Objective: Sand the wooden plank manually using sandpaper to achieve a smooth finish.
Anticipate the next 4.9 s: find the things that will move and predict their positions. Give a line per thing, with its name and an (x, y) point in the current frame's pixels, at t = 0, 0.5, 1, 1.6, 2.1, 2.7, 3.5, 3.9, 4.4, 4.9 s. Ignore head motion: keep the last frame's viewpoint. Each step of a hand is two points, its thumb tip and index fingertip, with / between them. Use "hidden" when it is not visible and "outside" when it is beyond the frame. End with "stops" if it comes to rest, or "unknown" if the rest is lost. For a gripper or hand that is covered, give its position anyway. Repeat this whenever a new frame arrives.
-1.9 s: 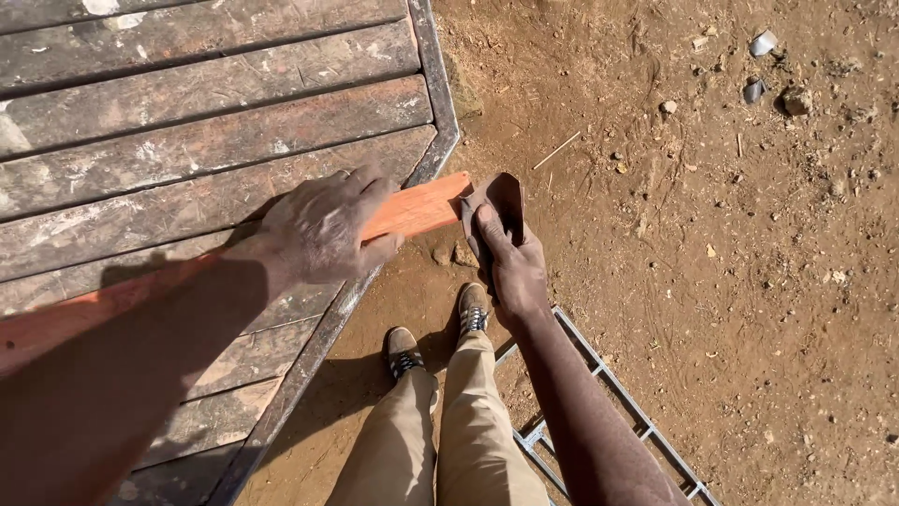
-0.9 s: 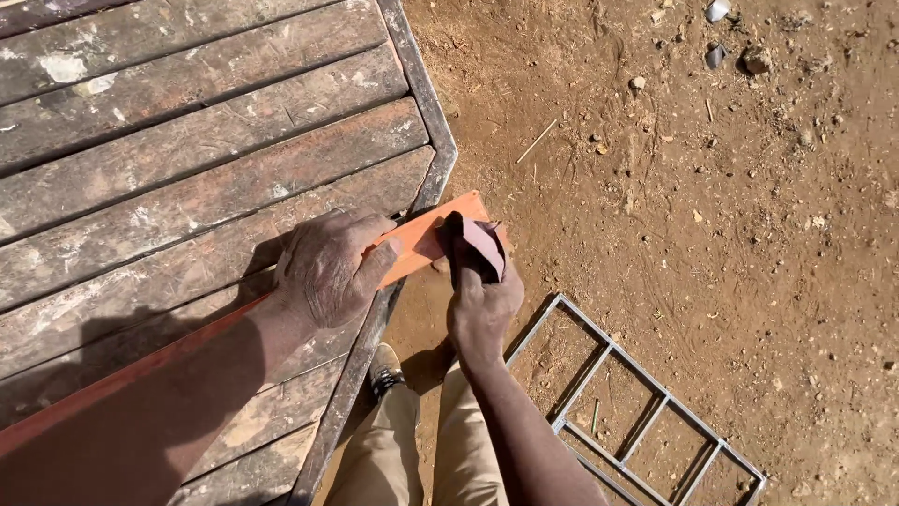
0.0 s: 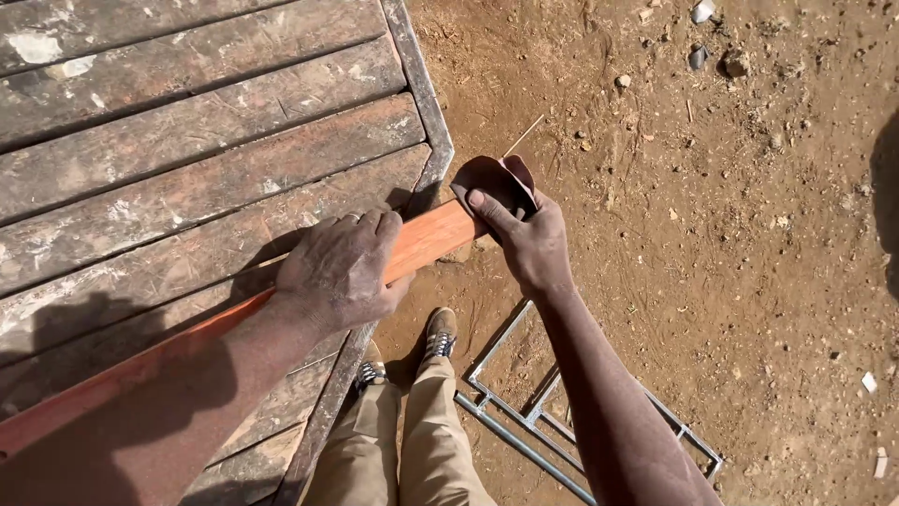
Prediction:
orange wooden plank: (407, 249) (411, 243) (414, 242) (406, 248) (397, 259) (416, 243) (403, 315) (400, 320) (404, 319) (407, 310)
folded pink-backed sandpaper: (494, 188) (495, 198) (520, 211) (486, 244) (446, 253) (495, 300) (450, 334) (495, 314) (495, 309) (476, 362)
left hand: (410, 270)/(391, 236) (410, 264)/(394, 230) (411, 261)/(398, 228) (407, 279)/(387, 229) (414, 283)/(409, 218) (404, 286)/(403, 229) (403, 363)/(417, 264) (402, 356)/(407, 267) (410, 352)/(406, 273) (410, 353)/(406, 270)
right hand: (473, 200)/(485, 191) (479, 215)/(488, 228) (494, 205)/(502, 217) (474, 268)/(471, 247) (407, 220)/(428, 214) (479, 302)/(483, 309) (437, 323)/(435, 314) (470, 300)/(493, 303) (426, 313)/(453, 327) (472, 346)/(442, 376)

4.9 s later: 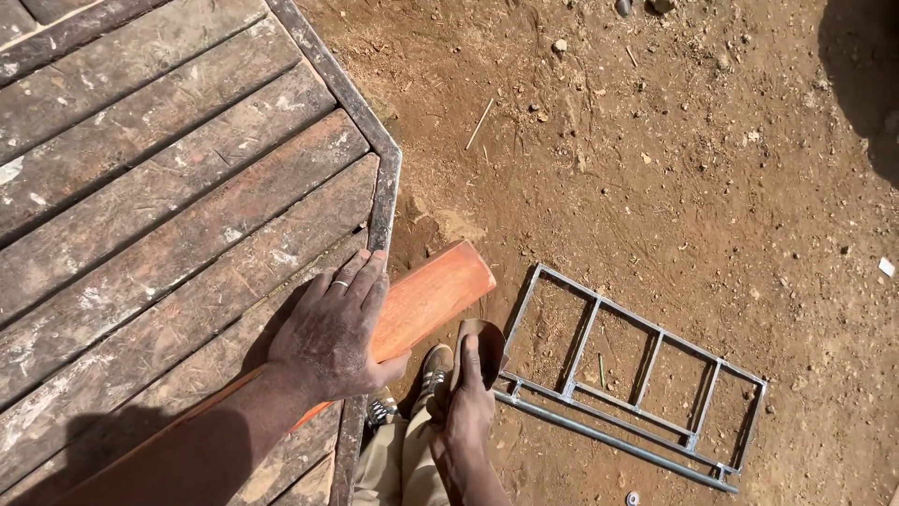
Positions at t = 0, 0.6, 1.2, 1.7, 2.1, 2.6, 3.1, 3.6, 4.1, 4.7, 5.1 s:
orange wooden plank: (399, 315) (407, 313) (407, 312) (408, 302) (403, 316) (396, 328) (393, 328) (390, 316) (376, 299) (283, 300) (268, 306)
folded pink-backed sandpaper: (482, 349) (495, 259) (470, 231) (498, 244) (466, 245) (399, 282) (401, 286) (480, 303) (521, 280) (444, 221) (344, 266)
left hand: (413, 355)/(387, 277) (421, 353)/(389, 282) (420, 350)/(393, 279) (417, 343)/(396, 270) (413, 349)/(390, 273) (426, 345)/(386, 234) (428, 343)/(380, 238) (417, 355)/(386, 259) (403, 337)/(377, 263) (307, 339)/(283, 259) (292, 338)/(268, 275)
right hand: (472, 334)/(454, 372) (475, 266)/(496, 240) (471, 246)/(479, 218) (494, 273)/(486, 232) (482, 236)/(449, 212) (438, 271)/(415, 265) (434, 269)/(425, 262) (460, 313)/(493, 281) (515, 279)/(518, 280) (426, 233)/(436, 230) (307, 267)/(369, 258)

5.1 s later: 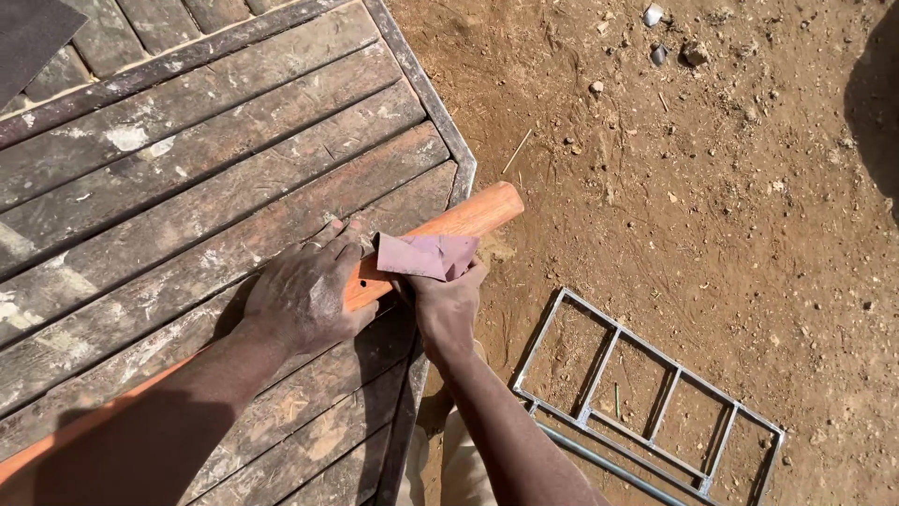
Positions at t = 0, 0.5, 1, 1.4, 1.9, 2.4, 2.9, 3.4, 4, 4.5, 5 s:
folded pink-backed sandpaper: (426, 257) (521, 192) (527, 180) (547, 191) (450, 258) (502, 217) (402, 261) (495, 222) (518, 197) (518, 175) (492, 181)
left hand: (379, 314)/(359, 259) (374, 314)/(358, 261) (374, 312)/(355, 268) (374, 308)/(356, 265) (365, 309)/(354, 262) (379, 304)/(355, 231) (359, 301)/(351, 208) (376, 302)/(352, 263) (370, 304)/(353, 256) (373, 306)/(356, 256) (372, 308)/(353, 264)
right hand: (398, 253)/(445, 253) (472, 196)/(527, 217) (509, 181)/(525, 190) (504, 189)/(544, 199) (424, 257)/(490, 235) (436, 240)/(472, 250) (399, 275)/(413, 284) (536, 200)/(536, 213) (526, 193)/(514, 217) (530, 171)/(515, 193) (502, 203)/(513, 217)

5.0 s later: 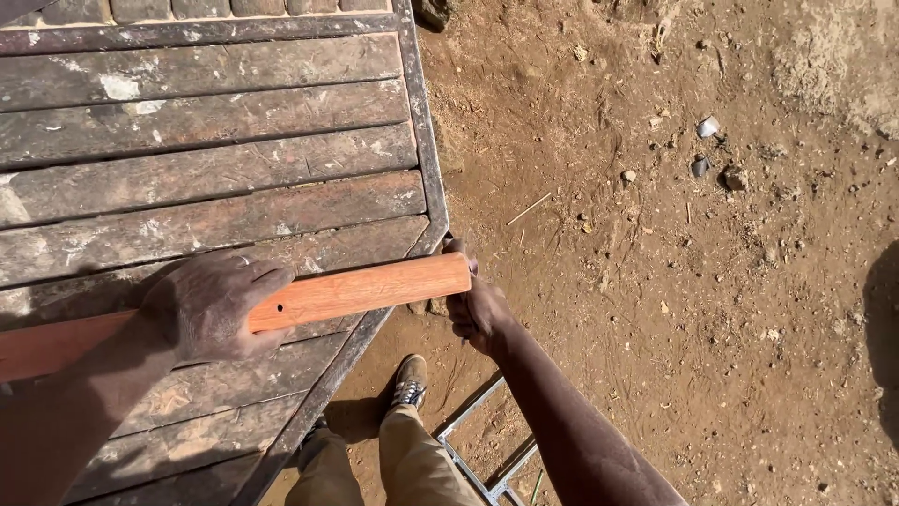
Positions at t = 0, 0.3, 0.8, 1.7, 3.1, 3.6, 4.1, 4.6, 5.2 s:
orange wooden plank: (284, 305) (279, 308) (77, 348) outside (11, 353) (46, 341) (20, 345) (13, 342) (21, 342)
folded pink-backed sandpaper: (458, 250) (469, 309) (477, 300) (316, 313) (184, 312) (185, 316) (144, 327) (148, 330) (161, 329)
left hand: (287, 333)/(287, 283) (294, 335)/(290, 276) (61, 279)/(18, 247) outside outside outside outside outside outside
right hand: (461, 273)/(463, 293) (478, 311)/(474, 334) (480, 306)/(491, 299) (315, 336)/(324, 299) (201, 339)/(158, 266) (195, 318)/(157, 258) (137, 335)/(126, 300) (130, 335)/(136, 306) (148, 343)/(143, 313)

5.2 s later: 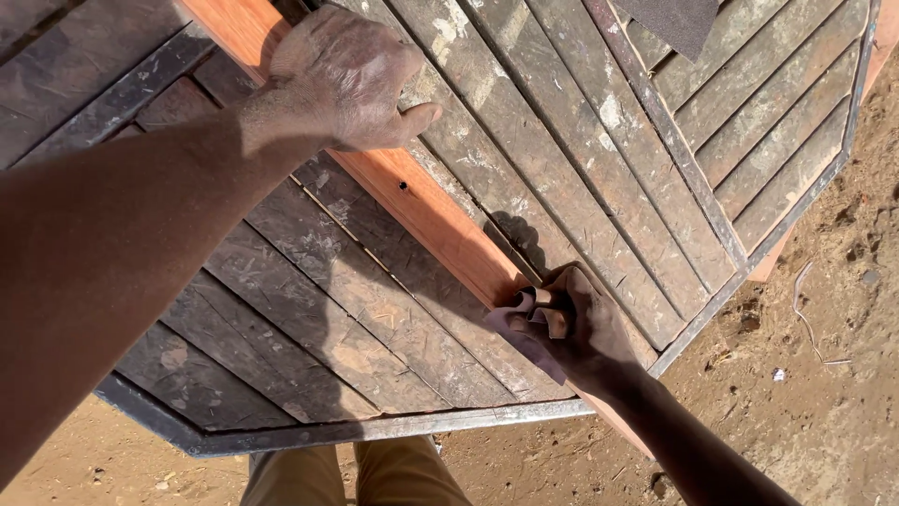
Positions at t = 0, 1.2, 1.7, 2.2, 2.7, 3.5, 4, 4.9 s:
orange wooden plank: (391, 173) (382, 171) (376, 180) (377, 178) (433, 243) (455, 295) (475, 297) (447, 307)
folded pink-backed sandpaper: (531, 323) (580, 337) (573, 353) (639, 468) (517, 453) outside (581, 473) (581, 503)
left hand: (435, 113)/(387, 87) (424, 104)/(382, 79) (422, 100)/(382, 79) (423, 112)/(391, 88) (488, 362)/(536, 313) (509, 353)/(531, 344) (524, 364)/(544, 349) (489, 415)/(543, 375)
right hand: (507, 317)/(525, 293) (579, 334)/(577, 324) (560, 343)/(583, 348) (670, 450)/(650, 471) (543, 425)/(534, 430) (647, 483)/(617, 498) (610, 452)/(579, 475) (601, 473)/(558, 494)

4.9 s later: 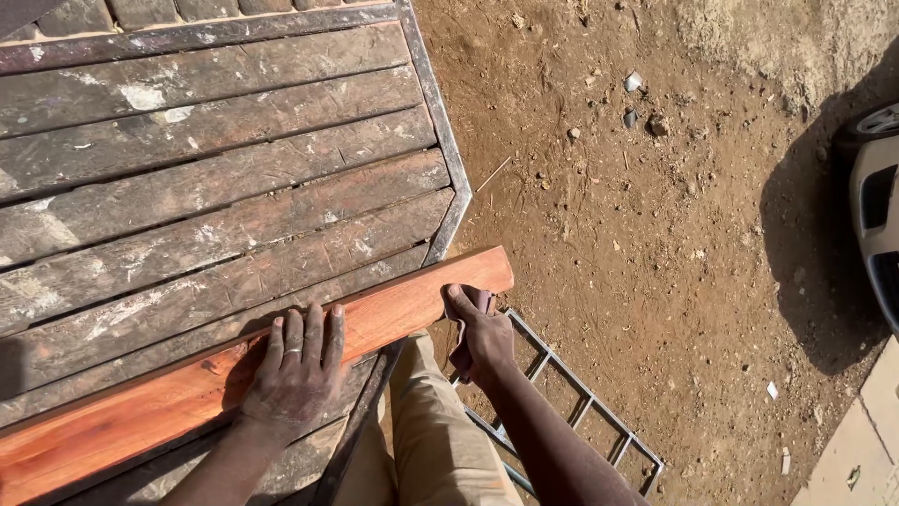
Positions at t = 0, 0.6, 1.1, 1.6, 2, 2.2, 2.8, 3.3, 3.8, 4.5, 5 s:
orange wooden plank: (218, 382) (293, 346) (407, 305) (432, 300) (435, 301) (436, 296) (433, 302) (428, 294) (427, 298) (425, 289) (426, 286)
folded pink-backed sandpaper: (471, 318) (507, 286) (492, 292) (518, 299) (514, 295) (500, 288) (492, 311) (482, 281) (471, 294) (489, 282) (489, 273)
left hand: (361, 361)/(338, 312) (418, 304)/(385, 278) (426, 302)/(393, 285) (435, 308)/(403, 295) (435, 305)/(403, 291) (439, 307)/(406, 293) (435, 303)/(401, 291) (430, 301)/(398, 286) (430, 299)/(399, 283) (427, 294)/(394, 281) (425, 291)/(393, 283)
right hand: (454, 293)/(460, 328) (496, 264)/(522, 278) (509, 263)/(509, 269) (511, 266)/(501, 263) (504, 256)/(498, 257) (509, 238)/(513, 240) (497, 258)/(500, 259) (502, 248)/(503, 260) (501, 255)/(512, 258) (487, 267)/(518, 258) (517, 261)/(500, 269)

